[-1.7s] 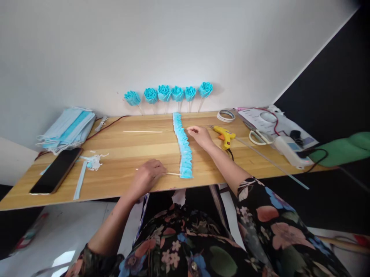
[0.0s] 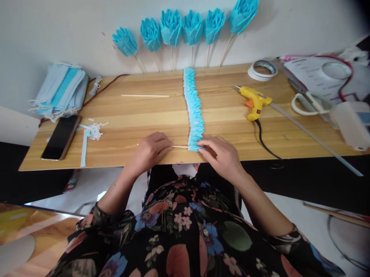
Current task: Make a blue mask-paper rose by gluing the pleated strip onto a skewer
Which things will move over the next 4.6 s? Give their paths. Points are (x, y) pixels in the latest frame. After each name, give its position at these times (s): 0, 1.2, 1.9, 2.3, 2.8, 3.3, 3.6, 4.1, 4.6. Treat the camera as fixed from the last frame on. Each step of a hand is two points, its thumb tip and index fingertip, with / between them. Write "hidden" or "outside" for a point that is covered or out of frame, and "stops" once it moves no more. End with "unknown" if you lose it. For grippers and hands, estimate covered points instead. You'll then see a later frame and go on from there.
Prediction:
yellow hot glue gun: (256, 100) (256, 100) (245, 100) (251, 92) (245, 136) (229, 146) (227, 146) (225, 145) (227, 147)
right hand: (200, 149)/(195, 147) (237, 132)/(229, 132) (250, 113)/(247, 111) (251, 121)/(254, 116) (248, 149)/(238, 155) (229, 158)/(223, 163) (228, 157)/(225, 166) (225, 156)/(228, 170) (227, 159)/(231, 167)

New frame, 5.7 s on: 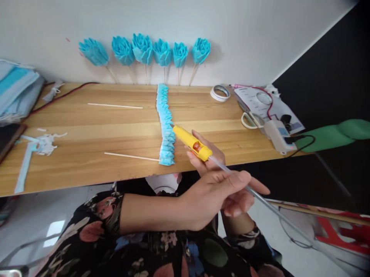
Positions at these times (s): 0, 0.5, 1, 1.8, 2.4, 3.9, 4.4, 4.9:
yellow hot glue gun: (194, 144) (186, 145) (190, 146) (180, 148) (202, 157) (196, 153) (199, 146) (193, 146)
left hand: (252, 170)/(276, 197) (240, 162)/(278, 194) (268, 190)/(286, 197) (254, 164)/(288, 174) (145, 163)/(148, 166) (128, 155)/(128, 159) stops

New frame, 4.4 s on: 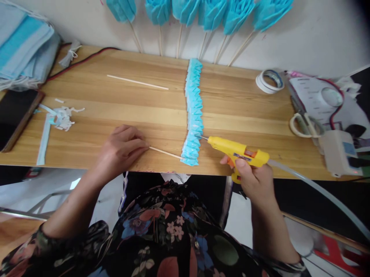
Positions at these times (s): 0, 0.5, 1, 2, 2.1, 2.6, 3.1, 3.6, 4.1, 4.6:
yellow hot glue gun: (240, 153) (230, 150) (232, 152) (241, 143) (249, 138) (256, 116) (253, 116) (250, 115) stops
right hand: (235, 158)/(223, 164) (223, 157)/(218, 166) (224, 158)/(219, 167) (240, 144)/(226, 151) (245, 140)/(231, 146) (261, 108)/(244, 124) unknown

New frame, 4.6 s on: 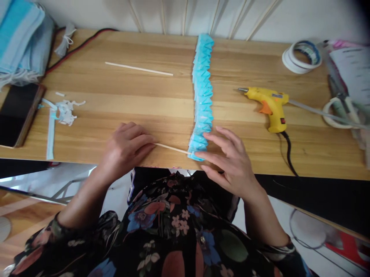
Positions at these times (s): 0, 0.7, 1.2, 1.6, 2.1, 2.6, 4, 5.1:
wooden skewer: (160, 145) (163, 146) (163, 145) (164, 142) (164, 140) (166, 139) (167, 138) (167, 136)
blue pleated mask strip: (203, 99) (203, 93) (203, 92) (203, 91) (203, 90) (203, 90) (203, 90) (201, 93)
left hand: (156, 144)/(156, 143) (160, 144)/(162, 146) (160, 142)/(161, 145) (161, 139)/(163, 142) (161, 137)/(164, 141) (162, 138)/(165, 141) (163, 136)/(167, 138) (162, 135)/(167, 138)
right hand: (204, 163)/(195, 156) (211, 161)/(202, 156) (208, 159)/(201, 153) (209, 159)/(202, 150) (210, 159)/(200, 150) (209, 156)/(201, 144) (209, 157)/(202, 142) (271, 118)/(273, 116)

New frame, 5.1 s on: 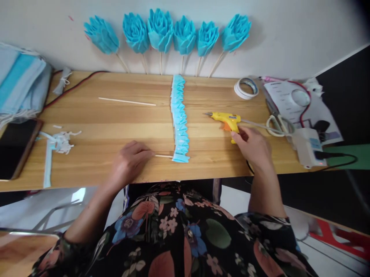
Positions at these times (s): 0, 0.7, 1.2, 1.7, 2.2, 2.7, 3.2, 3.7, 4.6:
yellow hot glue gun: (230, 122) (253, 125) (240, 147) (228, 150) (216, 154) (215, 155) (212, 154) (211, 153) (211, 148)
right hand: (232, 133)/(234, 131) (255, 132)/(242, 137) (230, 160)/(225, 159) (215, 163)/(212, 159) (211, 158)/(205, 163) (211, 159)/(206, 167) (208, 159)/(206, 167) (206, 159)/(206, 167) (208, 153)/(203, 158)

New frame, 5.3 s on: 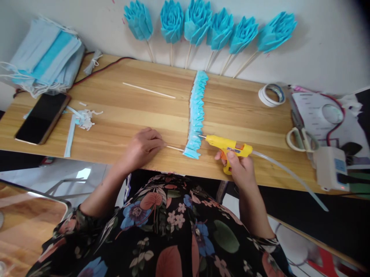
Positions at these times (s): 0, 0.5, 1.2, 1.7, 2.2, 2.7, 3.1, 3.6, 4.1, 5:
yellow hot glue gun: (230, 148) (226, 148) (224, 148) (230, 149) (229, 146) (224, 144) (225, 144) (223, 145) (243, 144) (254, 116)
right hand: (227, 151)/(218, 159) (220, 152)/(217, 163) (218, 153)/(219, 164) (224, 155)/(218, 156) (226, 145)/(218, 155) (219, 145)/(217, 157) (218, 145)/(219, 159) (219, 149)/(215, 156) (241, 143)/(227, 148) (257, 105)/(251, 126)

